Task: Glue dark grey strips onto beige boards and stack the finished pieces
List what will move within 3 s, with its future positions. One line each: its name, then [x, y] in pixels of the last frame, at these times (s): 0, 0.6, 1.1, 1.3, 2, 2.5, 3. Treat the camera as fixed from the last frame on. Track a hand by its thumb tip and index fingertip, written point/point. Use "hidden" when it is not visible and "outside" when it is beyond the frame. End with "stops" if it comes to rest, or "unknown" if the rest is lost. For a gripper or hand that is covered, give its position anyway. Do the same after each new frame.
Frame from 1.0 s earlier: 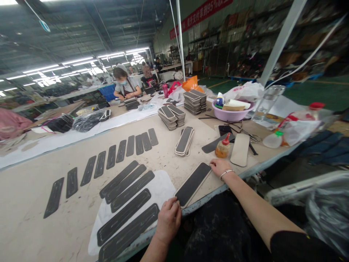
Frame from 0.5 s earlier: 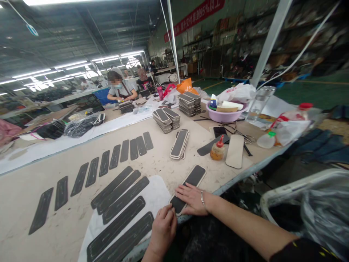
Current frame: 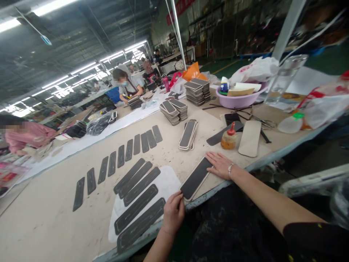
beige board with dark grey strip: [196, 179] [196, 179] [196, 179] [196, 179] [200, 177] [200, 178] [188, 130]
left hand: [180, 200]/[183, 196] [207, 197]/[199, 179] [195, 211]/[188, 189] [194, 211]/[188, 190] [186, 192]/[183, 182] [190, 186]/[188, 187] [186, 133]/[184, 138]
right hand: [207, 168]/[204, 156] [206, 168]/[204, 156] [197, 177]/[195, 162] [187, 202]/[180, 182] [213, 158]/[213, 149] [213, 157]/[212, 151] [212, 159]/[211, 153]

